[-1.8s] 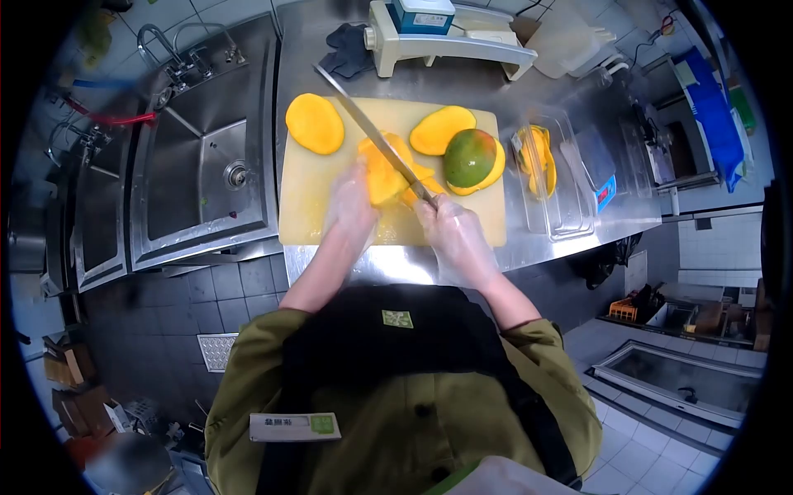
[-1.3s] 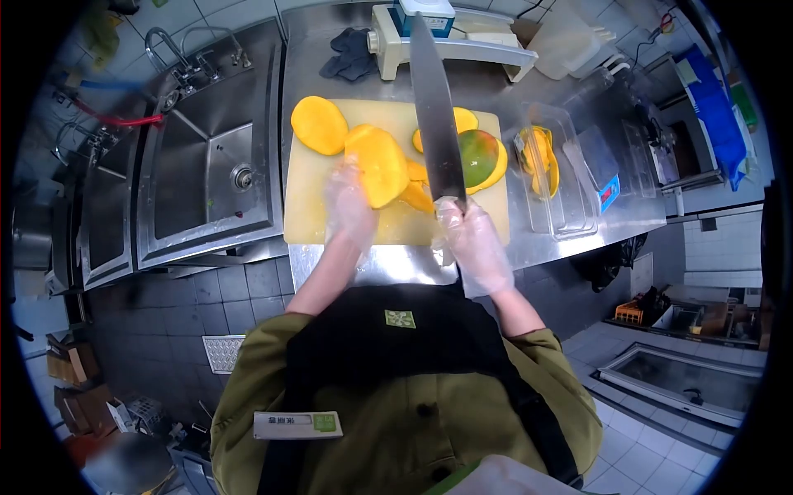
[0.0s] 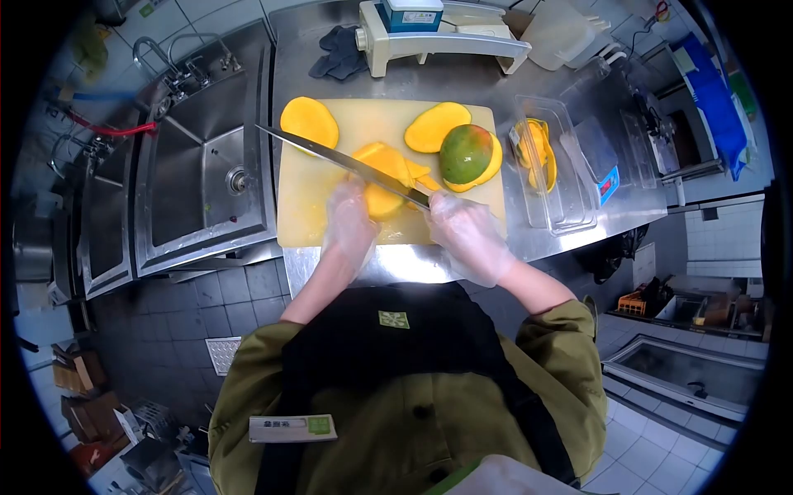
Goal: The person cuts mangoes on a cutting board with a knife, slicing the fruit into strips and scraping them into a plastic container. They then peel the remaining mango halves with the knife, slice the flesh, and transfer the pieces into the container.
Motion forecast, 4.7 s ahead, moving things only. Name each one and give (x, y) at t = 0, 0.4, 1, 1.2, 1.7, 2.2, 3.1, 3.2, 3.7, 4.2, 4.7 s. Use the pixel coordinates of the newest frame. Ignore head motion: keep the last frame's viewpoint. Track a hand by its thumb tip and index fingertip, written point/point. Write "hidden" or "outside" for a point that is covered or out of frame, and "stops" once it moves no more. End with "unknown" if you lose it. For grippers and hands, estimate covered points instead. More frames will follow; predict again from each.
large chef's knife: (365, 171) (360, 166) (382, 149) (379, 143) (372, 138) (368, 138) (358, 152) (362, 140) (391, 130) (403, 128) (397, 126)
peeled mango with pit: (379, 186) (369, 194) (362, 204) (362, 191) (380, 192) (377, 200) (364, 194) (372, 198) (365, 201) (368, 194) (381, 184)
left hand: (370, 215)/(365, 177) (361, 212)/(354, 178) (353, 223)/(344, 187) (360, 212)/(347, 186) (380, 190)/(374, 175) (385, 214)/(370, 185) (383, 202)/(384, 189) (382, 200)/(386, 187) (366, 195)/(367, 182) (366, 166)/(372, 172) (356, 178)/(376, 162)
right hand: (440, 220)/(441, 215) (428, 211)/(432, 207) (404, 187)/(410, 190) (407, 194)/(414, 197) (403, 199)/(411, 201) (404, 197)/(405, 191) (411, 211)/(416, 208) (411, 209)/(417, 204) (425, 187)/(430, 187) (424, 186)/(432, 190) (414, 183)/(424, 190)

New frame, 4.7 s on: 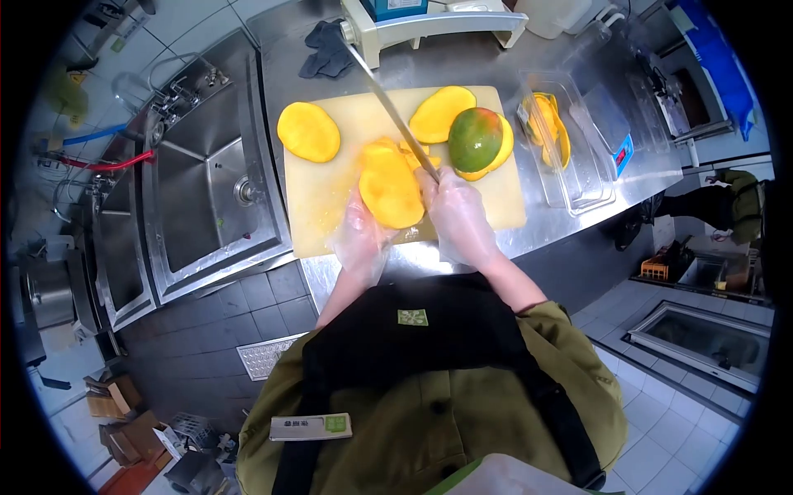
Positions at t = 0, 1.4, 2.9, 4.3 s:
large chef's knife: (399, 124) (396, 132) (358, 153) (376, 127)
left hand: (363, 186)/(383, 164) (398, 177)/(382, 147) (373, 185)/(375, 164) (376, 187)/(375, 163)
right hand: (425, 182)/(436, 188) (429, 205)/(440, 201) (428, 201)/(431, 201) (421, 184)/(426, 182)

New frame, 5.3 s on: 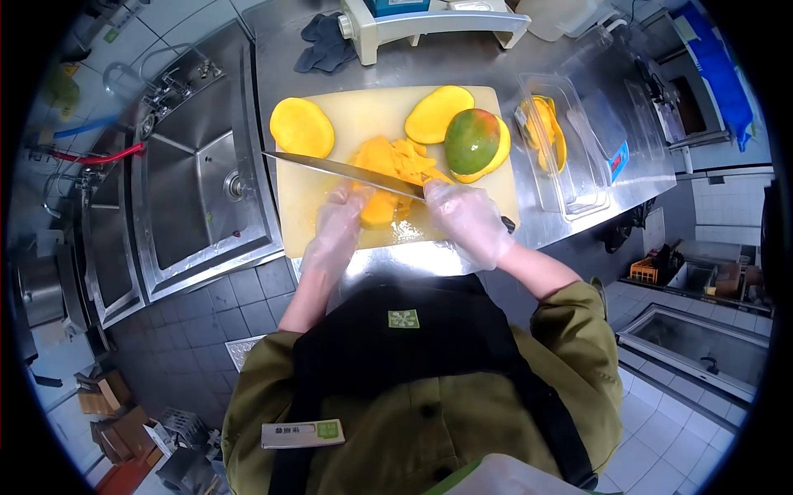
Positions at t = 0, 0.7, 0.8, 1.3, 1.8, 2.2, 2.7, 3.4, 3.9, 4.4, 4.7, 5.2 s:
large chef's knife: (362, 174) (381, 134) (381, 155) (388, 145) (355, 173) (377, 132) (347, 164) (374, 134) (350, 154) (383, 120) (342, 156) (368, 155)
left hand: (369, 192)/(368, 176) (368, 200)/(368, 180) (367, 194)/(365, 174) (379, 194)/(370, 175) (369, 190)/(360, 170) (370, 181)/(368, 166) (368, 185)/(364, 172) (366, 180)/(365, 173) (364, 180)/(375, 168) (363, 205)/(373, 189) (379, 215)/(378, 198) (377, 226)/(377, 205)
right hand: (437, 205)/(441, 202) (432, 180)/(435, 176) (433, 195)/(436, 191) (441, 191)/(442, 188) (438, 210)/(437, 204) (433, 188)/(440, 188) (421, 206)/(423, 204) (422, 182)/(430, 182) (418, 212)/(422, 210) (409, 190)/(419, 186) (407, 211)/(413, 211) (413, 208)/(416, 204)

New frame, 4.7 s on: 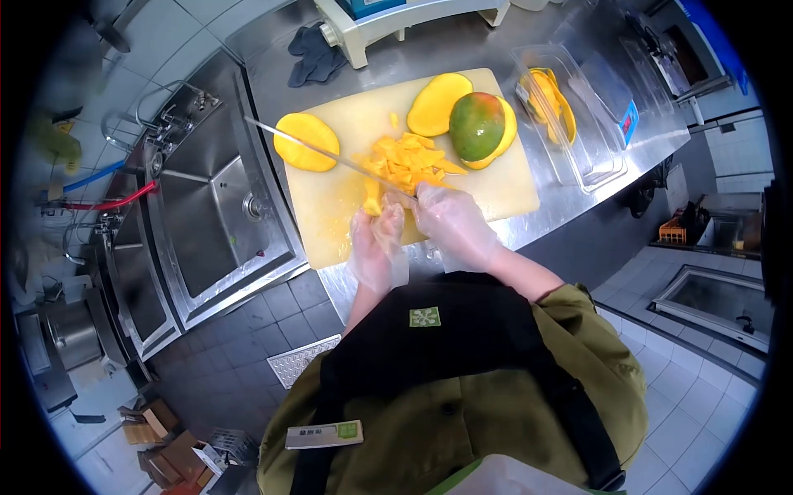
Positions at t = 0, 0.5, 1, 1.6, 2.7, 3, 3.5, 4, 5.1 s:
large chef's knife: (347, 163) (375, 158) (356, 179) (384, 190) (351, 219) (340, 219) (350, 226) (348, 224) (348, 214)
peeled mango with pit: (373, 196) (382, 202) (365, 217) (363, 232) (367, 216) (371, 216) (366, 219) (367, 222) (357, 237)
left hand: (393, 216)/(390, 199) (393, 227)/(391, 206) (358, 217)/(352, 221) (357, 242)/(356, 241) (369, 227)/(371, 231) (381, 222)/(380, 228) (373, 223)/(369, 228) (372, 226)/(374, 231) (358, 239)/(360, 242)
right hand: (421, 207)/(427, 206) (428, 203)/(430, 198) (420, 216)/(424, 212) (450, 214)/(449, 210) (425, 227)/(428, 223) (415, 225)/(415, 219) (428, 228)/(425, 222) (422, 222)/(422, 218) (410, 217)/(410, 215)

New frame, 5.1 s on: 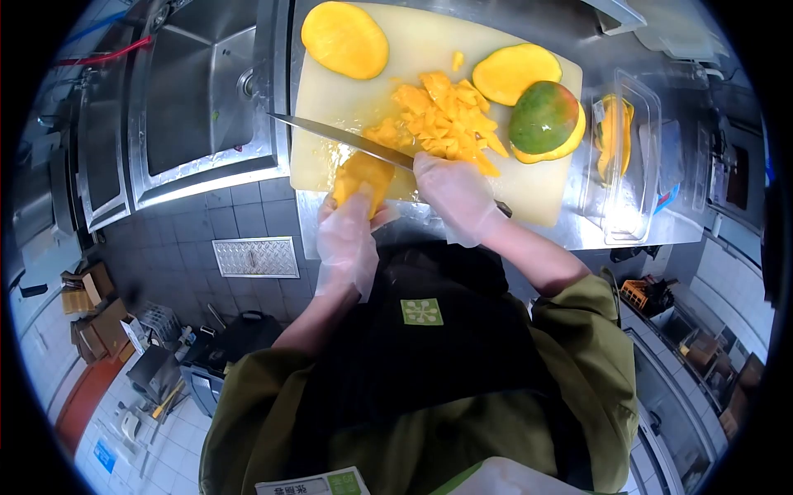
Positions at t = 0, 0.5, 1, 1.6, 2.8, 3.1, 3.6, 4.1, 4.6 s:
large chef's knife: (359, 144) (376, 135) (366, 139) (352, 130) (368, 130) (354, 141) (340, 149) (346, 144) (347, 131)
peeled mango with pit: (363, 181) (353, 179) (355, 174) (375, 180) (355, 141) (358, 157) (367, 169) (363, 168) (372, 167)
left hand: (365, 186)/(362, 185) (347, 188)/(349, 192) (358, 186)/(368, 185) (382, 188)/(376, 185) (376, 141)/(353, 119) (369, 163)/(338, 140) (356, 167)/(356, 159) (353, 173)/(354, 158) (363, 142)/(367, 149)
right hand: (429, 177)/(430, 175) (429, 174)/(430, 169) (427, 180)/(428, 174) (421, 169)/(420, 163) (419, 183)/(421, 181) (419, 189)/(422, 186) (418, 186)/(421, 180) (434, 190)/(436, 186) (422, 168)/(424, 165)

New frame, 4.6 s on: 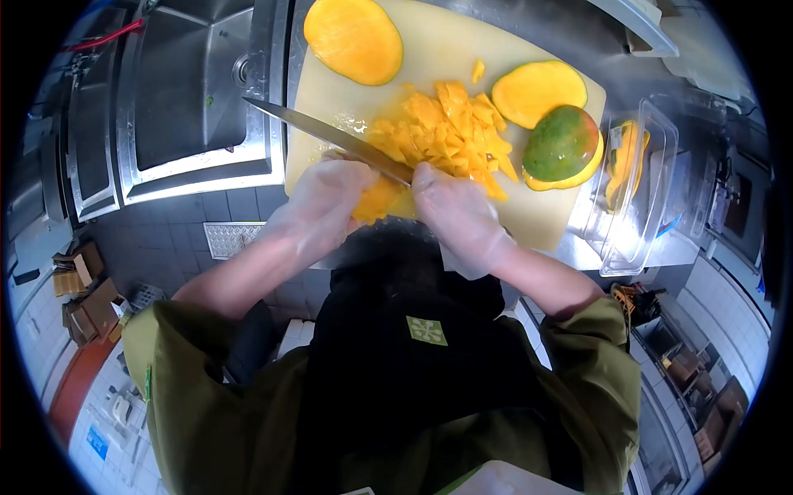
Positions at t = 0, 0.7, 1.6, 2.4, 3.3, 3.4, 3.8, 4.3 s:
large chef's knife: (349, 145) (351, 152) (342, 141) (354, 142) (358, 172) (346, 187) (348, 146) (345, 135)
peeled mango with pit: (375, 192) (355, 189) (340, 179) (332, 179) (359, 183) (361, 188) (370, 178) (352, 164)
left hand: (367, 166)/(371, 168) (352, 173)/(351, 160) (334, 168)/(330, 161) (312, 180)/(319, 173) (345, 185)/(355, 186) (363, 208)/(354, 207) (390, 211)/(372, 205) (346, 148)/(331, 145)
right hand: (429, 192)/(431, 189) (429, 195)/(433, 192) (413, 187)/(415, 183) (415, 189)/(417, 182) (443, 243)/(439, 228) (447, 255)/(441, 239) (415, 201)/(421, 196) (416, 185)/(418, 176)

